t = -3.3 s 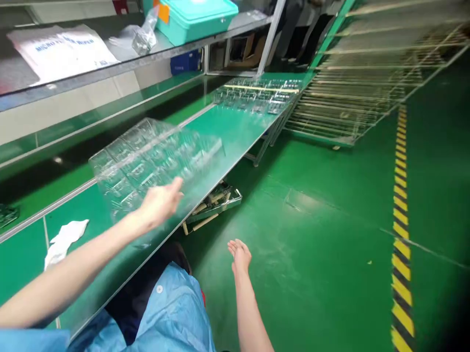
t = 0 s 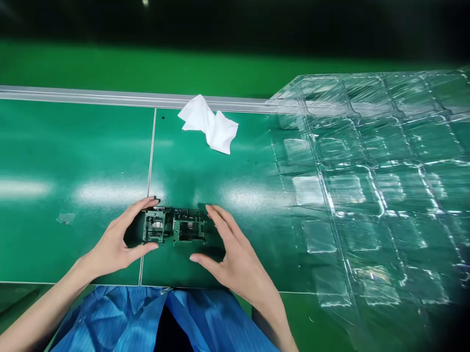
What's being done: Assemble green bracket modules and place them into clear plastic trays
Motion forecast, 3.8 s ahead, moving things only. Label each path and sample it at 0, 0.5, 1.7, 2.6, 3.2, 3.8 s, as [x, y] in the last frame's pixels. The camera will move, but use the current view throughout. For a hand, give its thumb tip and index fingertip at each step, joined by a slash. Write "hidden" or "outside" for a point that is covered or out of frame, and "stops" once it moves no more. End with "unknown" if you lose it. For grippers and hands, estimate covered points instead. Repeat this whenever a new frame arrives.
green bracket module: [156, 225] [154, 226] [150, 236] [153, 249] [145, 244] [142, 246]
green bracket module: [189, 227] [191, 236] [170, 242] [175, 249] stops
left hand: [154, 240]/[149, 197] [150, 240]/[149, 205] [141, 252]/[138, 208] [146, 271]/[142, 223] [137, 259]/[133, 216] [137, 261]/[132, 216]
right hand: [194, 250]/[205, 203] [183, 251]/[200, 233] [169, 258]/[168, 214] [179, 263]/[195, 222] [171, 273]/[188, 231] [169, 272]/[181, 224]

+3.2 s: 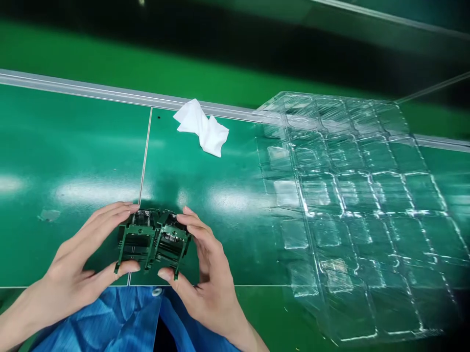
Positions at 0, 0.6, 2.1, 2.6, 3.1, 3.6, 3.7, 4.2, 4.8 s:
green bracket module: [138, 241] [134, 241] [111, 222] [105, 219] [104, 230] [114, 232] [116, 233] [172, 246] [172, 246]
green bracket module: [172, 242] [169, 243] [223, 255] [194, 211] [212, 227] [220, 226] [220, 229] [208, 320] [151, 347]
left hand: [131, 256]/[131, 211] [131, 257]/[129, 212] [99, 232]/[107, 256] [83, 197]/[115, 195] [90, 201]/[125, 207] [102, 205]/[132, 214] [100, 211]/[131, 214] [159, 248]/[164, 209] [142, 301]/[169, 301]
right hand: [166, 268]/[186, 226] [164, 267]/[179, 219] [218, 279]/[222, 300] [220, 199]/[197, 200] [221, 210]/[184, 212] [219, 210]/[185, 215] [226, 212]/[189, 214] outside/[237, 275] outside

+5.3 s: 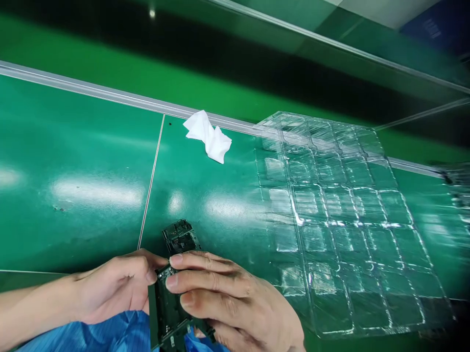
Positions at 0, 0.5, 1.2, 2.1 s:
green bracket module: [181, 240] [181, 240] [203, 238] [201, 226]
green bracket module: [173, 311] [174, 318] [161, 237] [169, 213]
left hand: [157, 278]/[167, 277] [156, 286]/[167, 287] [164, 244]/[162, 225] [171, 224]/[167, 197]
right hand: [214, 318]/[181, 312] [219, 335]/[182, 320] [202, 253]/[205, 218] [198, 238]/[211, 208]

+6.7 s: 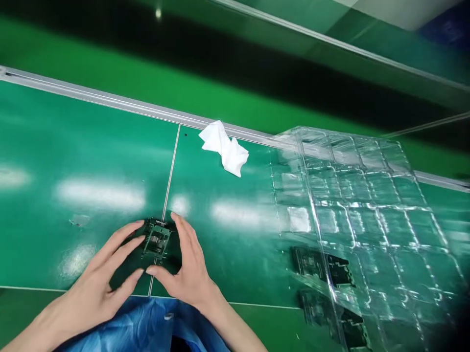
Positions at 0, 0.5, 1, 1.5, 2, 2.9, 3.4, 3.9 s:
green bracket module: [158, 241] [171, 262] [168, 265] [181, 292] [180, 281] [188, 289] stops
left hand: [135, 264]/[144, 236] [156, 245]/[167, 224] [156, 244]/[165, 242] [153, 303]/[167, 237] [161, 281]/[166, 240] [155, 295]/[160, 247] [156, 294]/[162, 245] [153, 310]/[164, 247]
right hand: [147, 268]/[176, 216] [162, 272]/[175, 234] [162, 274]/[170, 241] [164, 292]/[169, 257] [178, 288]/[186, 243] [177, 301]/[198, 260] [177, 300]/[195, 259] [174, 301]/[192, 269]

